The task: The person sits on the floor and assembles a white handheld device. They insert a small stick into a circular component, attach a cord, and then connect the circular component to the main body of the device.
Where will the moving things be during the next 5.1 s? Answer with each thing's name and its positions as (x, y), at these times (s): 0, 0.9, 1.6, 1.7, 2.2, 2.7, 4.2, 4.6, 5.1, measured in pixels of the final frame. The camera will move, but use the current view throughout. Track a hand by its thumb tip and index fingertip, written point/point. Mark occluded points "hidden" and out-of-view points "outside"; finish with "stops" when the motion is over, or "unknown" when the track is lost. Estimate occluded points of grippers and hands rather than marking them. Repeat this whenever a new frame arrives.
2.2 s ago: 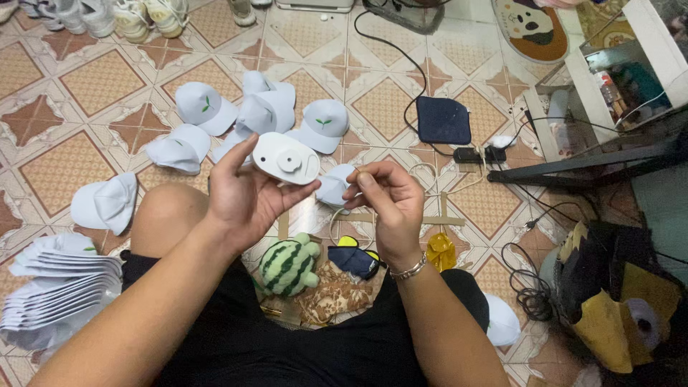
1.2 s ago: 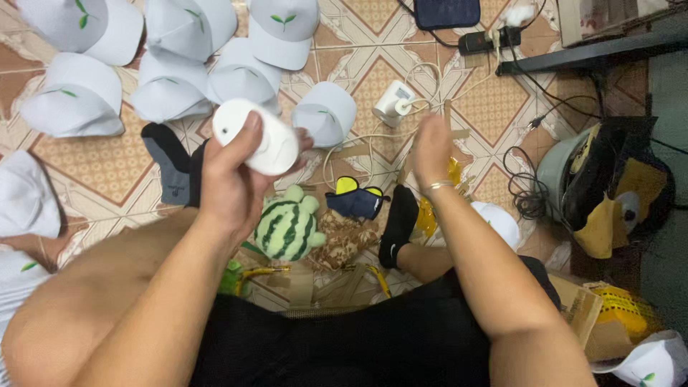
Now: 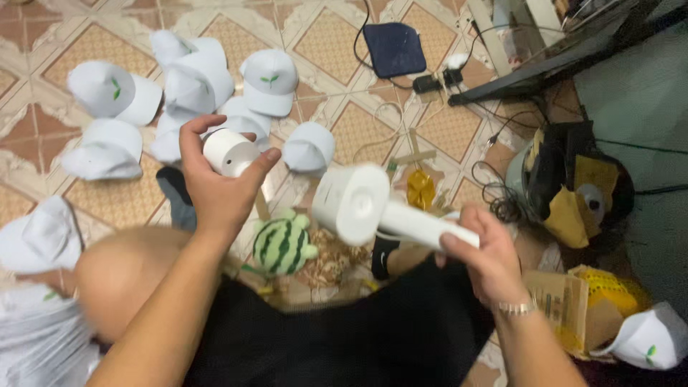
white oval water tank: (230, 154) (354, 314) stops
white corded handheld steamer body: (371, 210) outside stops
thin metal needle: hidden hidden outside outside outside hidden (361, 386) outside outside
left hand: (279, 154)/(223, 116) (377, 344)/(371, 313) stops
right hand: (443, 234)/(470, 232) (401, 376)/(387, 368) outside/(353, 386) outside outside outside (370, 379)/(372, 379) outside outside

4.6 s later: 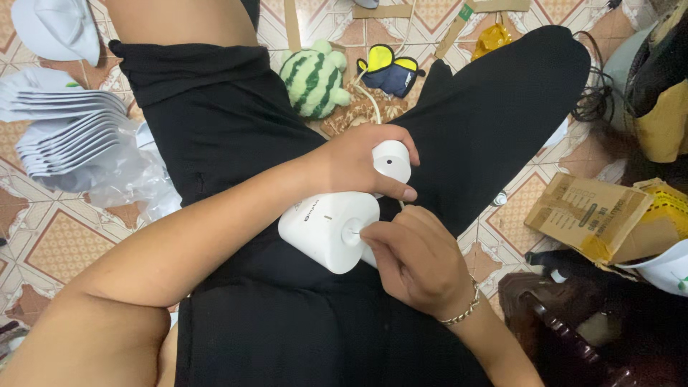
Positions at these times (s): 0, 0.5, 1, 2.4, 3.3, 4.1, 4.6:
thin metal needle: (357, 233) (357, 233) (358, 232) hidden (355, 238) (363, 236) (405, 224)
right hand: (366, 236)/(370, 230) (366, 247)/(356, 229) (371, 234)/(370, 224) (352, 241)/(353, 233) (366, 236)/(365, 233) (381, 234)/(381, 230) (445, 232)/(428, 227)

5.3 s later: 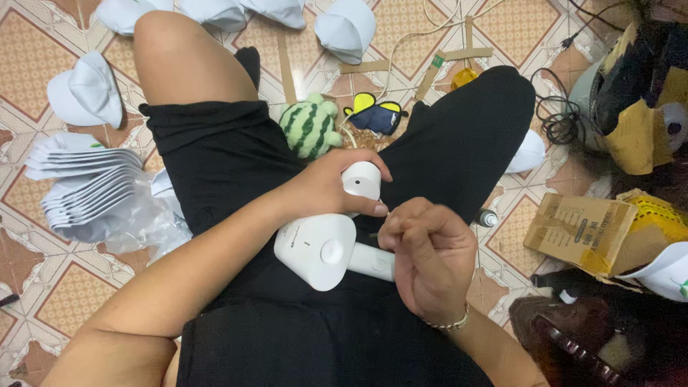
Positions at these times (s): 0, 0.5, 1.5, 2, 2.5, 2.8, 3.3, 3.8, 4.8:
thin metal needle: (353, 240) (337, 247) (331, 249) (331, 242) (330, 235) (332, 235) hidden hidden hidden
left hand: (383, 216)/(383, 185) (379, 213)/(377, 186) (377, 213)/(374, 187) (376, 212)/(373, 187) (371, 205)/(371, 187) (369, 205)/(371, 188) (366, 201)/(373, 185) (369, 200)/(374, 184) (375, 206)/(373, 188)
right hand: (413, 232)/(406, 233) (355, 248)/(358, 244) (342, 253)/(341, 246) (340, 248)/(337, 242) (340, 234)/(340, 230) (345, 236)/(341, 230) (342, 237)/(339, 231) (343, 242)/(343, 222) (344, 241)/(342, 236)

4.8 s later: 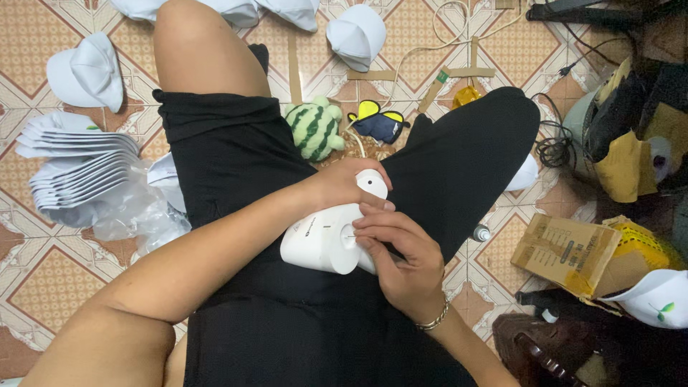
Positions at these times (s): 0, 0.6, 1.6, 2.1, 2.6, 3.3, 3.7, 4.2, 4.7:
white corded handheld steamer body: (328, 241) (328, 241) (328, 241) (328, 241) (328, 241) (328, 241) (328, 241) (328, 241) (342, 231)
thin metal needle: hidden hidden (350, 237) (351, 241) (413, 214) (478, 194) (511, 183) (478, 194) (478, 194)
left hand: (387, 208)/(385, 191) (385, 208)/(384, 191) (382, 208)/(384, 191) (383, 214)/(387, 193) (391, 210)/(389, 191) (383, 208)/(395, 189) (396, 172)/(394, 185) (376, 138)/(390, 176) (373, 147)/(387, 157)
right hand: (360, 238)/(358, 233) (360, 241)/(355, 235) (358, 241)/(356, 234) (364, 240)/(366, 236) (443, 219)/(428, 211) (443, 188)/(436, 192) (497, 181)/(508, 163) (469, 197)/(501, 170) (362, 267)/(368, 245)

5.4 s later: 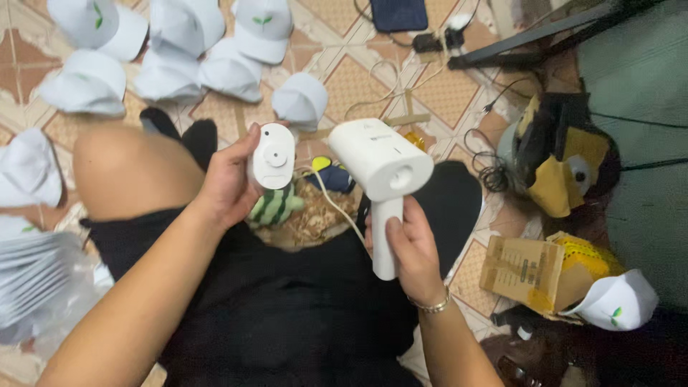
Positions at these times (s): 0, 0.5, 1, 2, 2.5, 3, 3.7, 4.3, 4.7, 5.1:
white oval water tank: (273, 157) (279, 56) (294, 65) (303, 62) (284, 62) (299, 58) (309, 69) (312, 72) (304, 36) (300, 46)
white corded handheld steamer body: (383, 175) (396, 65) (384, 54) (380, 59) (426, 19) (423, 23) (377, 44) (353, 40) (353, 44) (346, 58)
left hand: (251, 125)/(286, 127) (260, 18)/(292, 43) (277, 32)/(302, 50) (284, 36)/(304, 32) (262, 41)/(283, 41) (277, 37)/(299, 38) (299, 27)/(307, 54) (289, 35)/(322, 66) (330, 56)/(291, 16) (330, 84)/(327, 46)
right hand: (391, 221)/(383, 198) (394, 89)/(392, 80) (385, 76)/(382, 67) (375, 80)/(380, 77) (445, 61)/(405, 46) (440, 72)/(407, 58) (357, 86)/(373, 74) (333, 86)/(350, 64) (325, 94)/(341, 74) (326, 102)/(341, 84)

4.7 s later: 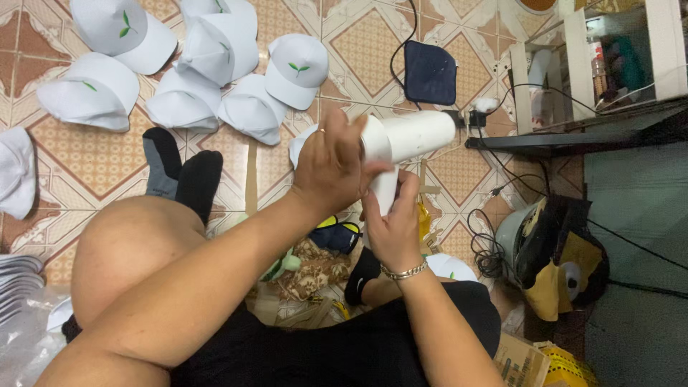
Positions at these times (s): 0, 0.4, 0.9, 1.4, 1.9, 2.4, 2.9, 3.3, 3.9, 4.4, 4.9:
white oval water tank: (368, 141) (362, 153) (367, 148) (341, 154) (340, 158) (338, 159) (367, 149) (385, 163) (385, 166) (386, 176) (378, 186)
white corded handheld steamer body: (409, 143) (400, 157) (409, 150) (396, 147) (397, 143) (394, 145) (415, 142) (391, 169) (378, 197) (379, 210) (377, 221)
left hand: (390, 167)/(359, 118) (383, 197)/(395, 167) (387, 174)/(357, 128) (321, 113)/(342, 126) (328, 113)/(356, 149) (333, 117)/(354, 152) (360, 124)/(354, 133) (396, 181)/(404, 132) (392, 186)/(402, 142) (396, 211)/(407, 156) (368, 233)/(402, 173)
right hand: (367, 192)/(389, 174) (369, 206)/(389, 189) (368, 200)/(395, 181) (363, 192)/(393, 173) (365, 195)/(397, 165) (363, 194)/(397, 167) (371, 185)/(400, 170) (373, 206)/(383, 186) (360, 224)/(372, 188) (359, 244)/(363, 205) (364, 252)/(358, 212)

